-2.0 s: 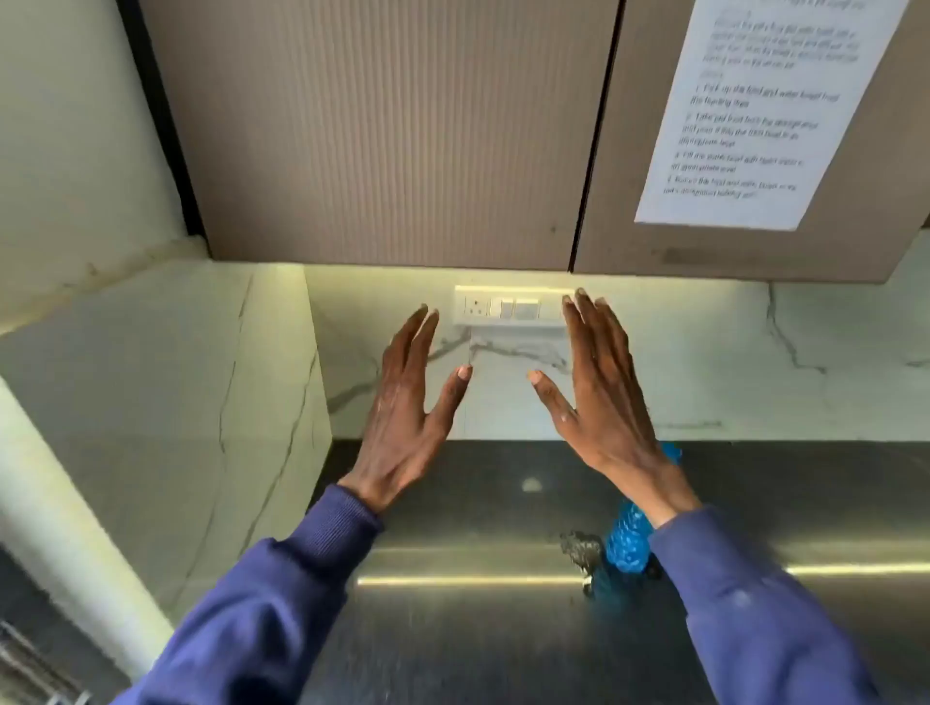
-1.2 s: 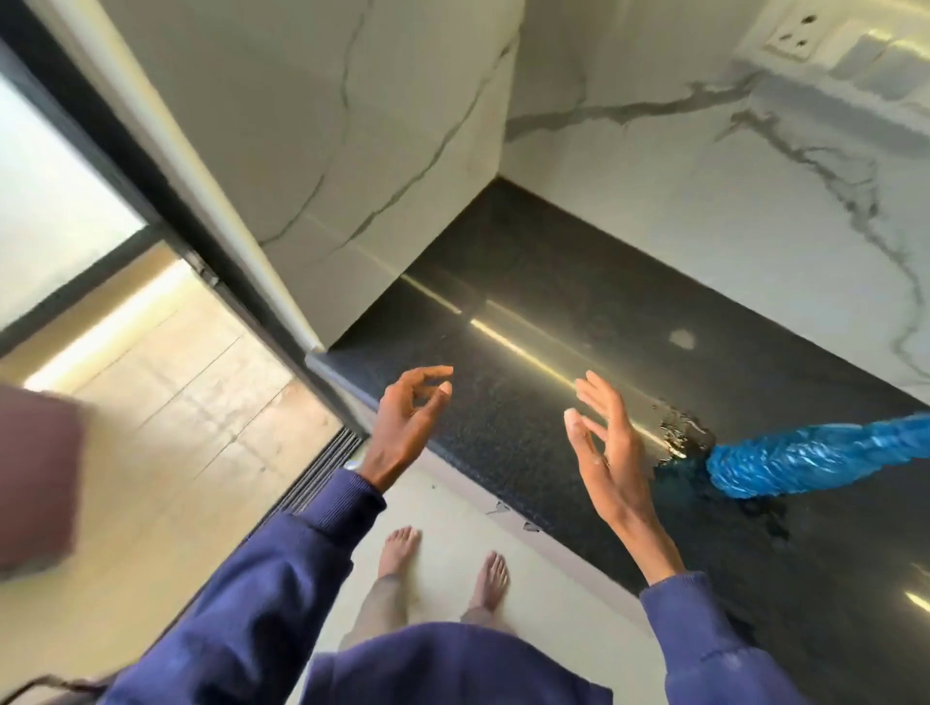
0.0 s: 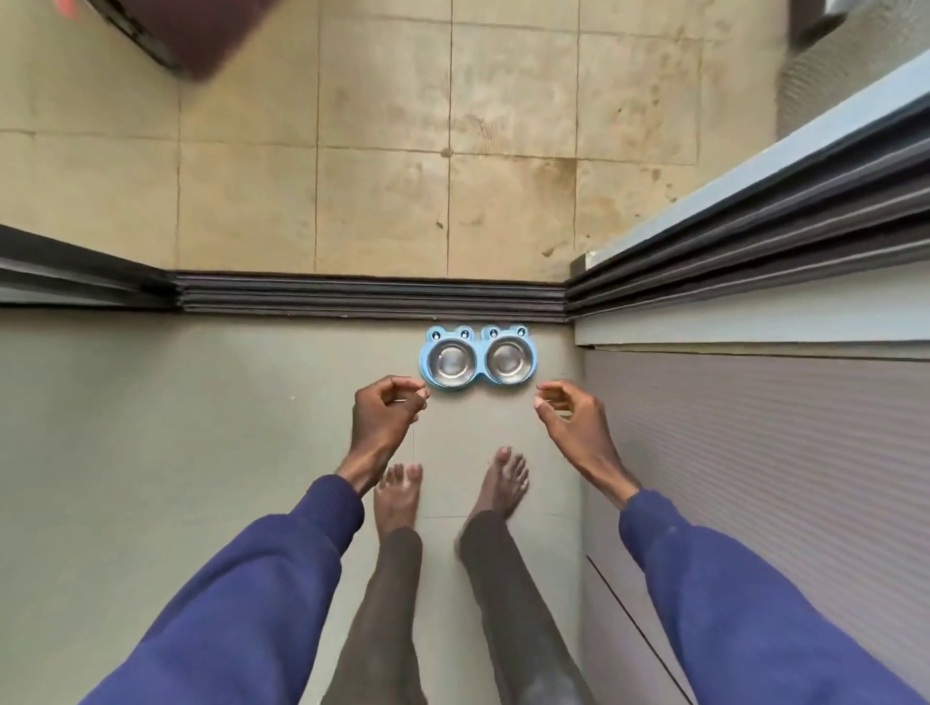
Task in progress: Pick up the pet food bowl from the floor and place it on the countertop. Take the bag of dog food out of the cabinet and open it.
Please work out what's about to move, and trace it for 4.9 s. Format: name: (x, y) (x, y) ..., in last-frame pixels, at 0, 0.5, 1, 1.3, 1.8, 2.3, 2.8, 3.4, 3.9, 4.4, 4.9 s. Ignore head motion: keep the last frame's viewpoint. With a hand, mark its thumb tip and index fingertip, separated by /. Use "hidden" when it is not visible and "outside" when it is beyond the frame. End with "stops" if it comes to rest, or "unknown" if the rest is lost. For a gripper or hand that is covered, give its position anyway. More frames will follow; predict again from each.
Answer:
steel pet bowl: (452, 362) (454, 360) (448, 366) (439, 373) (366, 404) hidden hidden hidden hidden outside outside
steel pet bowl: (509, 359) (508, 359) (512, 362) (521, 369) (553, 405) hidden hidden hidden outside outside outside
left hand: (424, 396)/(425, 391) (445, 369)/(433, 371) (434, 379)/(427, 374) (421, 389)/(415, 385) (327, 432)/(295, 427) unknown
right hand: (538, 403)/(536, 390) (523, 371)/(531, 370) (533, 371)/(534, 369) (539, 380)/(539, 385) (600, 448)/(596, 452) unknown

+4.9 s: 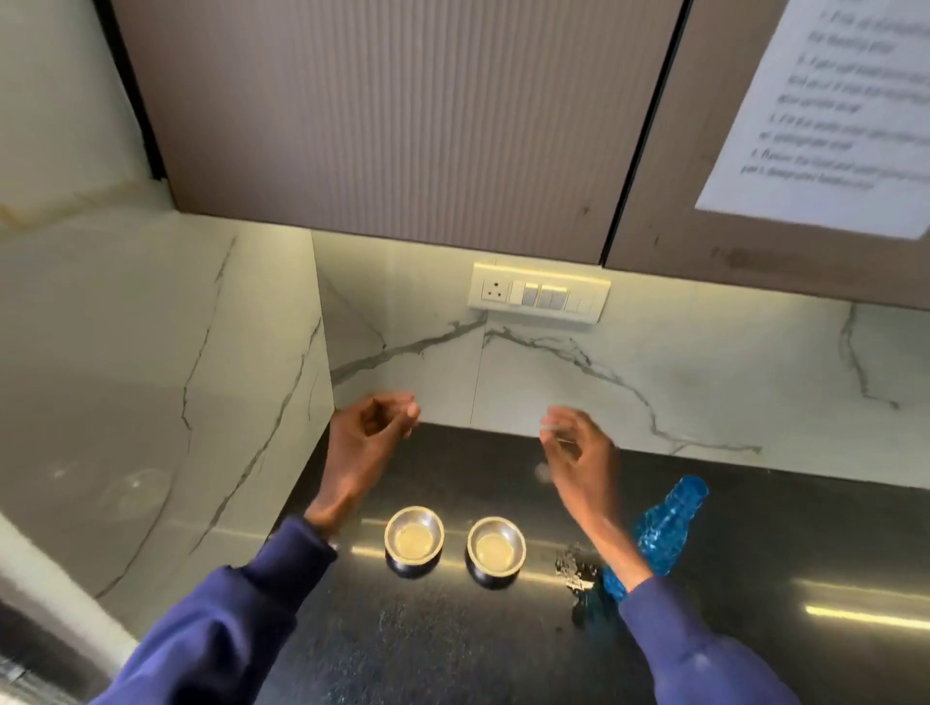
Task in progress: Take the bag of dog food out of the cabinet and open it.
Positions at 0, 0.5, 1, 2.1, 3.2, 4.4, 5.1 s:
cabinet door with instruction sheet: (788, 145) outside outside outside outside hidden hidden
red dog food bag: hidden hidden hidden (845, 124) (802, 263) (488, 588) (485, 589)
left hand: (419, 414)/(414, 400) (521, 251)/(511, 216) (518, 241)/(513, 210) (572, 241)/(598, 141) (697, 297)/(680, 214) (474, 621)/(457, 575) (450, 544)/(456, 538)
right hand: (543, 437)/(546, 412) (625, 280)/(610, 234) (655, 344)/(663, 360) (805, 130)/outside (853, 284)/(882, 206) (500, 620)/(513, 558) (511, 570)/(512, 551)

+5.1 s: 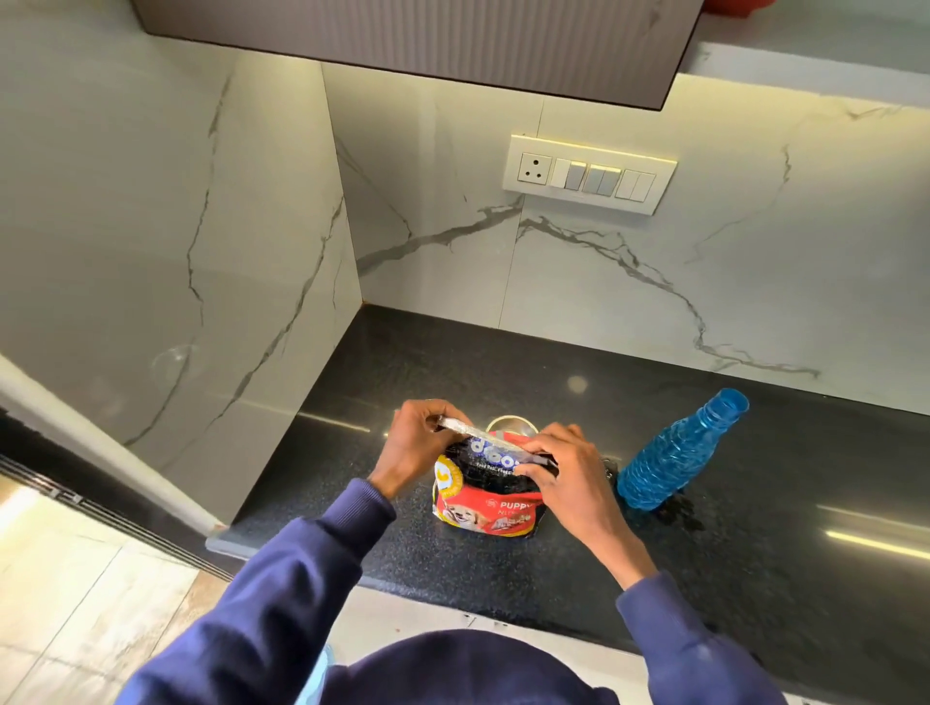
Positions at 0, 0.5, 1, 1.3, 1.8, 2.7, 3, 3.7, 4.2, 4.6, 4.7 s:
red dog food bag: (490, 480) (488, 502) (492, 507) (497, 495) (489, 490) (490, 487) (487, 490) (490, 486) (495, 506) stops
left hand: (459, 436)/(465, 431) (470, 452)/(456, 476) (459, 450)/(466, 433) (453, 426)/(448, 418) (439, 413)/(445, 430) (437, 463)/(445, 458) (432, 465)/(452, 457) (466, 420)/(457, 445) (460, 440)/(478, 455) (470, 444)/(463, 447) (475, 428)/(468, 421)
right hand: (518, 465)/(521, 448) (530, 502)/(528, 494) (518, 458)/(512, 446) (534, 395)/(539, 370) (537, 480)/(549, 479) (529, 498)/(536, 480) (545, 512)/(542, 484) (540, 450)/(545, 471) (549, 479)/(545, 462) (545, 462)/(544, 458) (549, 450)/(547, 458)

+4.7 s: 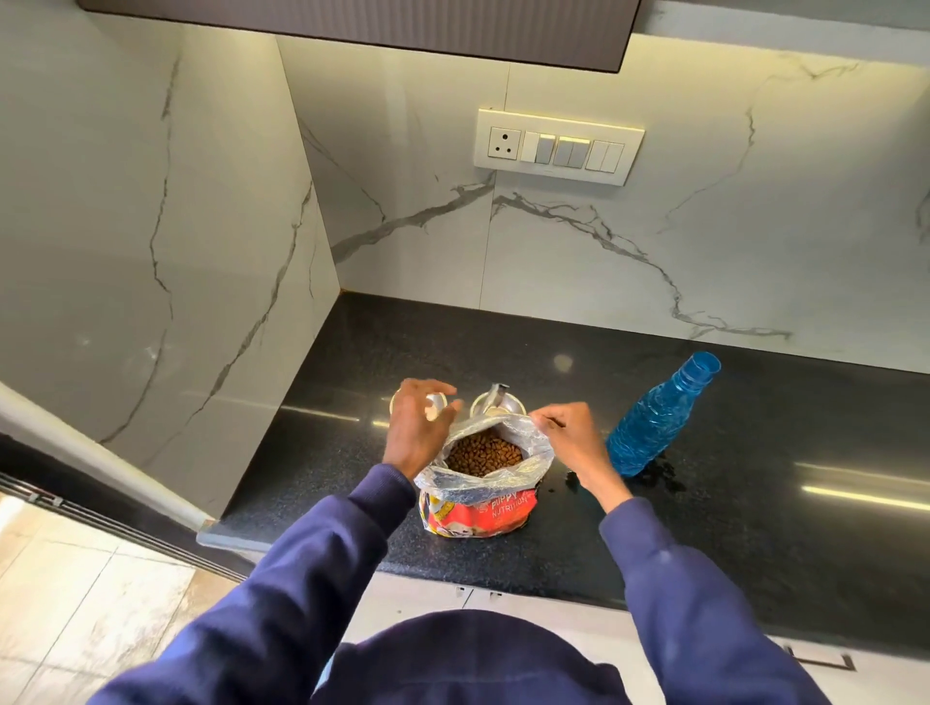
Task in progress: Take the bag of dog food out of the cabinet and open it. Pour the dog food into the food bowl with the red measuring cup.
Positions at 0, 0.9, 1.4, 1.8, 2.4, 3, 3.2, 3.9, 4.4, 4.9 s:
red dog food bag: (481, 477) (485, 494) (483, 499) (485, 489) (500, 486) stops
red measuring cup: outside outside outside outside outside outside outside outside outside (565, 338)
left hand: (459, 406)/(451, 399) (463, 451)/(475, 431) (458, 473)/(473, 431) (457, 460)/(466, 421) (459, 397)/(468, 384) (581, 37)/(564, 15) outside outside (538, 59)/(535, 70) (460, 400)/(466, 397)
right hand: (532, 423)/(531, 431) (540, 466)/(523, 443) (504, 463)/(485, 454) (544, 493)/(497, 421) (523, 430)/(513, 383) (705, 69)/(691, 60) outside outside outside (601, 334)/(596, 326)

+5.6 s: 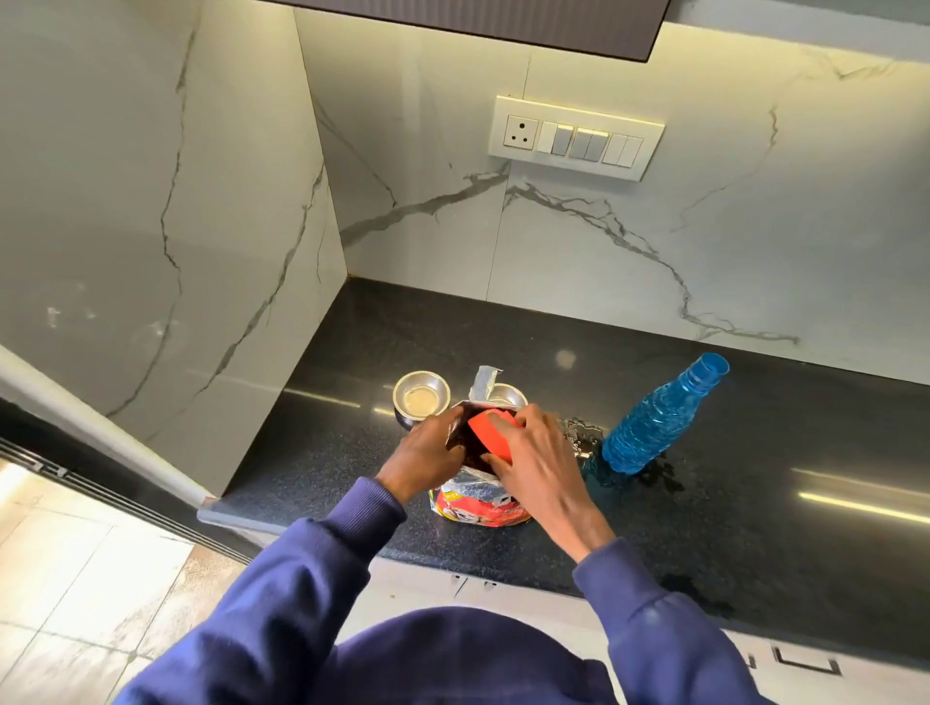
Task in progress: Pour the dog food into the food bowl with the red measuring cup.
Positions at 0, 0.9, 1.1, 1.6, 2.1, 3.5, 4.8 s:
steel pet bowl: (420, 397) (420, 397) (420, 397) (418, 394) (416, 390) (393, 384) (394, 391)
red measuring cup: (494, 433) (522, 425) (523, 422) (526, 373) (515, 379) (474, 335) (541, 349)
left hand: (454, 451)/(470, 413) (423, 404)/(440, 405) (398, 410)/(409, 411) (398, 407)/(400, 407) (401, 407)/(393, 398) (363, 409)/(366, 387) (377, 409)/(373, 399)
right hand: (487, 456)/(493, 411) (547, 418)/(538, 410) (551, 416)/(540, 409) (554, 370)/(546, 364) (540, 370)/(539, 363) (503, 330)/(502, 329) (570, 350)/(568, 349)

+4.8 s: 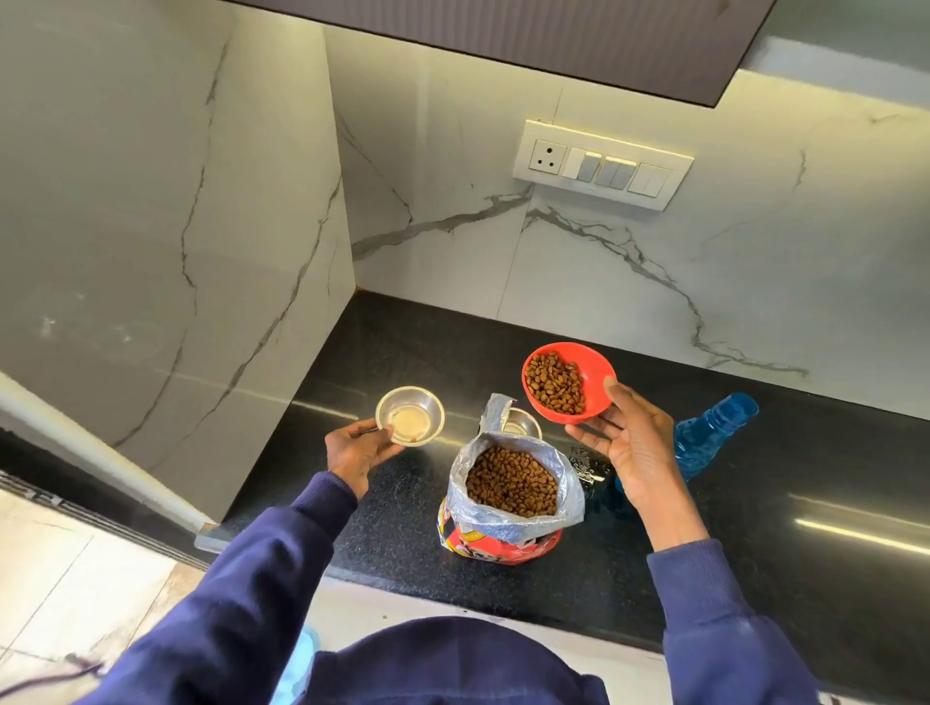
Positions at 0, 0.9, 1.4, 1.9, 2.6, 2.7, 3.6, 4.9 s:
steel pet bowl: (516, 427) (516, 427) (516, 427) (516, 427) (495, 391) (478, 382) (342, 413) (403, 427)
red measuring cup: (568, 382) (578, 364) (572, 365) (583, 375) (592, 382) (582, 377) (442, 374) (456, 394)
left hand: (392, 435)/(388, 424) (400, 428)/(390, 420) (409, 425)/(390, 416) (469, 409)/(468, 400) (470, 413)/(461, 400) (460, 408)/(449, 394) (335, 440)/(324, 434) (385, 435)/(397, 437)
right hand: (602, 387)/(598, 384) (612, 365)/(603, 364) (603, 366)/(598, 365) (614, 378)/(610, 375) (626, 385)/(619, 383) (616, 382)/(610, 379) (472, 372)/(471, 373) (475, 387)/(486, 367)

